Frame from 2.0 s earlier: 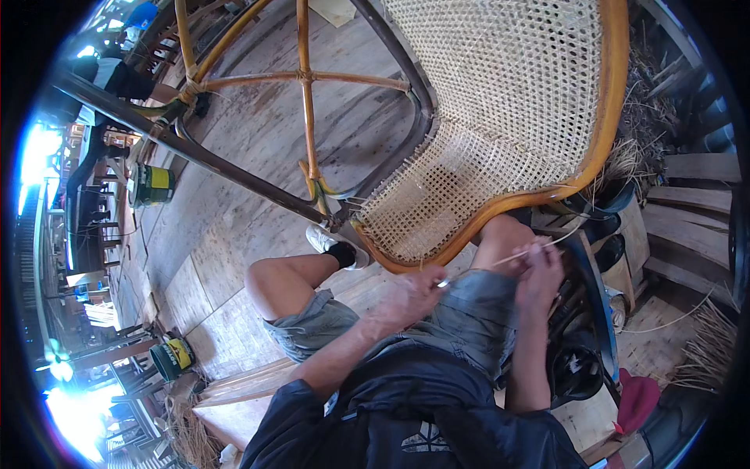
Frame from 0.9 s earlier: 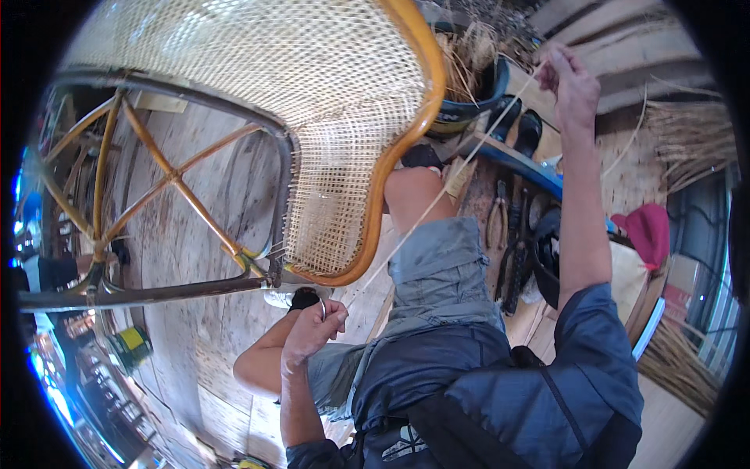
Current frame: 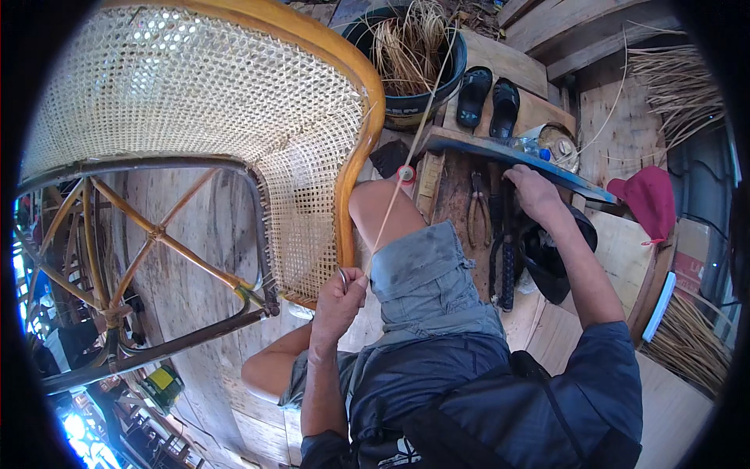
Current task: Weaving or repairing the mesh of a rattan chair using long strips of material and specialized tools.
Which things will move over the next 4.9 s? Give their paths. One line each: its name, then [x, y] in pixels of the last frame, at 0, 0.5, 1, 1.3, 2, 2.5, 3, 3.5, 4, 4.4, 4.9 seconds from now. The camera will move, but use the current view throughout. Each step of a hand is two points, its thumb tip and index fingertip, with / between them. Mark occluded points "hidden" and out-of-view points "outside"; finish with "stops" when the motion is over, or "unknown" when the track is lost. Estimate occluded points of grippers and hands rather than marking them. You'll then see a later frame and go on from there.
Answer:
long thin rattan strip: [410, 158] [414, 177] [403, 162] [383, 173] [424, 174] [384, 165] [406, 193] [410, 192] [472, 201] [465, 186] [507, 189]
small metal awl with dark handle: [343, 279] [355, 282] [341, 295] [342, 294] [361, 292] [331, 311] [348, 314] [355, 305] [451, 296] [446, 297] [459, 293]
black pouch: [553, 256] [570, 243] [578, 240] [590, 248] stops
round flat grey stone: [520, 194] [520, 194] [520, 194] [520, 194] [493, 244] [357, 291] [376, 296] [383, 288] [469, 242] [461, 247] [488, 254]
clear plastic bag: [527, 281] [527, 281] [527, 281] [527, 281] [527, 281] [527, 281] [531, 286] [547, 240] [551, 227] [518, 251] [531, 241]
left hand: [364, 279]/[363, 283] [376, 279]/[375, 285] [364, 288]/[366, 291] [362, 290]/[365, 297] [390, 288]/[392, 301] [353, 302]/[358, 310] [374, 306]/[374, 316] [379, 302]/[381, 311] [470, 257]/[474, 264] [462, 263]/[465, 268] [484, 268]/[482, 278]
right hand: [514, 190]/[506, 179] [543, 245]/[561, 214] [596, 235]/[616, 208] [548, 201]/[544, 180] [512, 237]/[514, 222] [437, 260]/[436, 243] [540, 283]/[537, 278] [555, 250]/[556, 238] [525, 260]/[525, 252] [495, 276]/[498, 256] [527, 243]/[530, 237]

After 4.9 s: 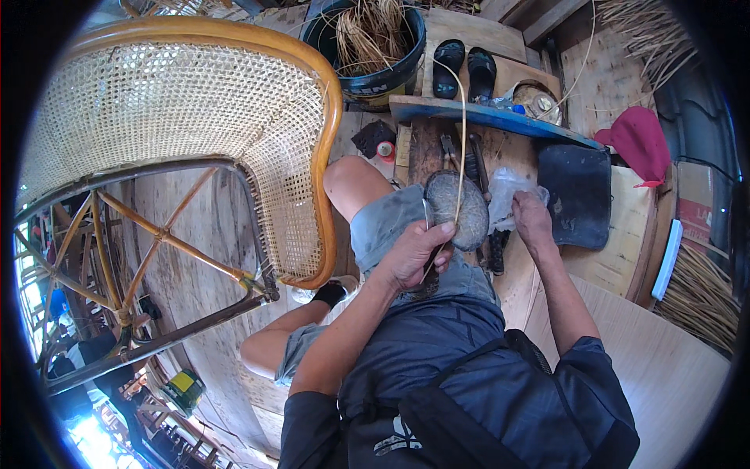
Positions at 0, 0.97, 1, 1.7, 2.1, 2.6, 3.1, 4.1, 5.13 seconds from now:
long thin rattan strip: [464, 141] [425, 121] [415, 119] [286, 243] [302, 260] [272, 240] [260, 240] [250, 271] [247, 271]
small metal awl with dark handle: [429, 252] [388, 206] [382, 212] [304, 291] [309, 296] [291, 284] [299, 300] [315, 327] [305, 323]
round flat grey stone: [456, 210] [413, 186] [405, 188] [293, 264] [291, 253] [267, 260] [281, 34] [284, 296] [261, 297]
clear plastic bag: [510, 197] [506, 168] [503, 169] [489, 221] stops
small dark sandpaper piece: hidden [549, 182] [550, 171] [307, 240] [293, 241] [276, 258] [276, 266] [276, 279] [265, 258]
left hand: [451, 223]/[453, 235] [414, 202]/[420, 217] [407, 204]/[413, 219] [309, 278]/[320, 276] [314, 285]/[325, 286] [297, 271]/[308, 277] [281, 377]/[275, 370] [294, 307]/[306, 313] [279, 299]/[287, 305]
right hand: [513, 204]/[517, 198] [556, 179]/[549, 174] [559, 175]/[553, 168] [305, 246]/[299, 232] [291, 252]/[284, 234] [275, 261]/[265, 247] [291, 27]/[300, 15] [284, 287]/[266, 271] [265, 264]/[260, 251]

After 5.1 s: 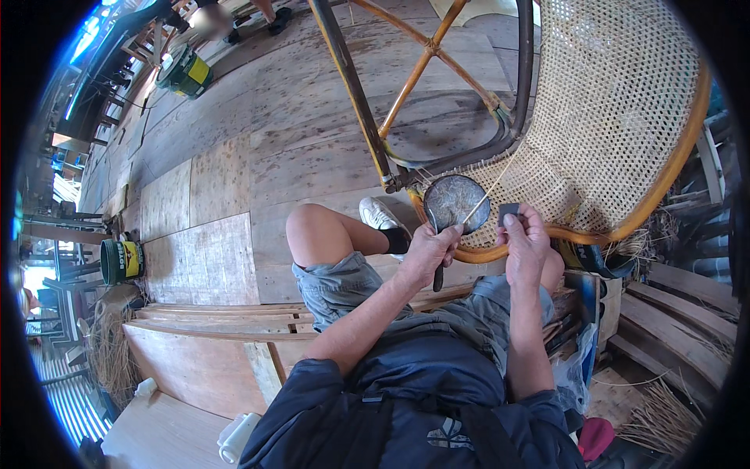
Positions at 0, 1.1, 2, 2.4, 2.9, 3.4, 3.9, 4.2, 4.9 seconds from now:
long thin rattan strip: [489, 191] hidden [481, 140] [499, 160] [496, 168] [494, 176] [515, 173] [499, 178] [455, 192]
small metal awl with dark handle: [437, 258] [285, 234] [428, 253] [429, 265] [442, 282] [421, 250] [447, 239] [458, 246] hidden
round flat grey stone: [456, 204] [507, 239] [456, 279] [454, 293] [459, 313] [449, 279] [466, 263] [485, 269] [426, 258]
clear plastic bag: [574, 375] [574, 375] [559, 387] [570, 386] stops
small dark sandpaper piece: [510, 215] [525, 238] hidden hidden hidden hidden hidden hidden hidden
black-handled knife: hidden hidden [543, 341] [545, 345] [547, 350] [534, 358] [488, 357] [518, 366] [494, 296]
left hand: [459, 227]/[455, 236] [296, 202]/[301, 206] [451, 266]/[453, 262] [450, 271]/[451, 272] [461, 296]/[460, 297] [444, 256]/[444, 262] [468, 240]/[466, 245] [479, 246]/[480, 249] [420, 239]/[423, 247]
right hand: [507, 217]/[513, 207] [532, 257]/[535, 246] [552, 370]/[557, 367] [557, 333]/[562, 336] [563, 343]/[567, 344] [557, 360]/[551, 361] [495, 376]/[496, 366] [519, 374]/[528, 368] [477, 306]/[482, 300]

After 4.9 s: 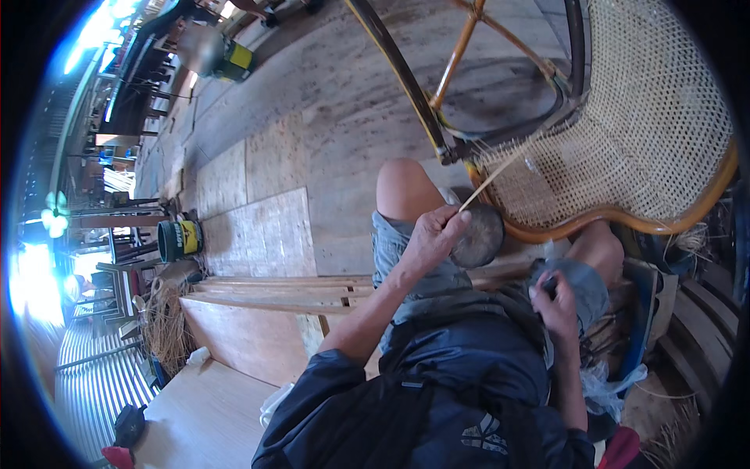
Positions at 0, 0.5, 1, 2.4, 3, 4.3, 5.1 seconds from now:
long thin rattan strip: [504, 164] [506, 171] [476, 145] [486, 142] [486, 144] [491, 150] [495, 146]
round flat grey stone: [475, 236] [500, 215] [478, 210] stops
black-handled knife: [547, 279] [545, 221] [512, 215] [492, 241] [501, 241] [485, 235] [509, 231]
left hand: [468, 215]/[472, 224] [484, 228]/[494, 220] [469, 225]/[469, 204] [468, 226]/[474, 212] [468, 228]/[474, 212] [470, 229]/[476, 213] [468, 234]/[475, 217]
right hand: [527, 289]/[533, 284] [516, 228]/[522, 218] [510, 235]/[508, 206] [496, 261]/[496, 236] [503, 260]/[503, 235] [494, 260]/[489, 235] [518, 255]/[510, 236]

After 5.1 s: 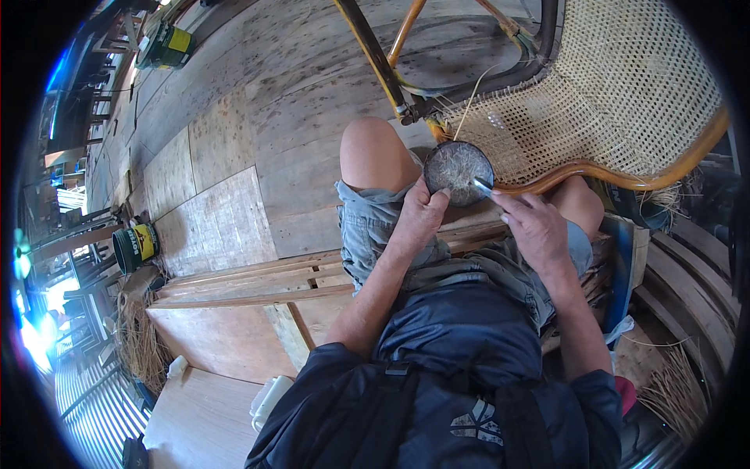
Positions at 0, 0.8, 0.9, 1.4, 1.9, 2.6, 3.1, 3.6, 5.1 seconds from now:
long thin rattan strip: [471, 101] [468, 106] [476, 108] [484, 118] [481, 112] [477, 102] [485, 120] [481, 116] [437, 82]
round flat grey stone: [458, 174] [460, 176] [462, 179] [463, 183] [461, 180] [458, 175] [461, 181] [460, 179] [448, 151]
black-handled knife: [489, 190] [491, 190] [484, 206] [478, 208] [477, 198] [482, 200] [478, 202] [483, 190] [490, 166]
left hand: [446, 196]/[452, 177] [441, 184]/[447, 186] [442, 186]/[448, 190] [443, 189]/[453, 192] [443, 186]/[452, 187] [440, 184]/[449, 183] [444, 187]/[452, 185] [443, 186]/[453, 183] [435, 169]/[437, 157]
right hand: [504, 216]/[495, 195] [507, 209]/[506, 194] [504, 210]/[505, 197] [503, 206]/[506, 196] [505, 195]/[506, 185] [508, 197]/[510, 189] [505, 188]/[505, 179] [508, 189]/[508, 179] [491, 181]/[496, 170]

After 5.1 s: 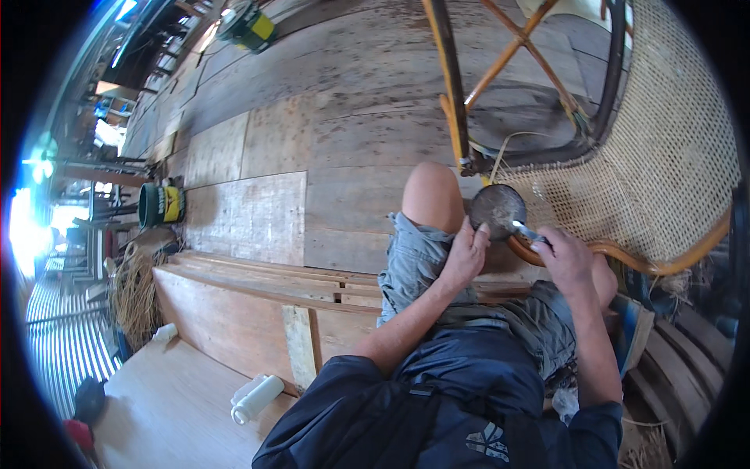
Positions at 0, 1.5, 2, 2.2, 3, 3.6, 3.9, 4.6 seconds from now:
black-handled knife: [530, 233] [526, 229] [499, 226] [500, 223] [520, 223] [516, 223] [517, 219] [501, 238]
right hand: [528, 247]/[534, 238] [523, 236]/[526, 227] [522, 232]/[526, 224] [517, 234]/[522, 224] [527, 233]/[533, 225] [520, 237]/[528, 233] [522, 238]/[527, 240] [512, 247]/[514, 250]

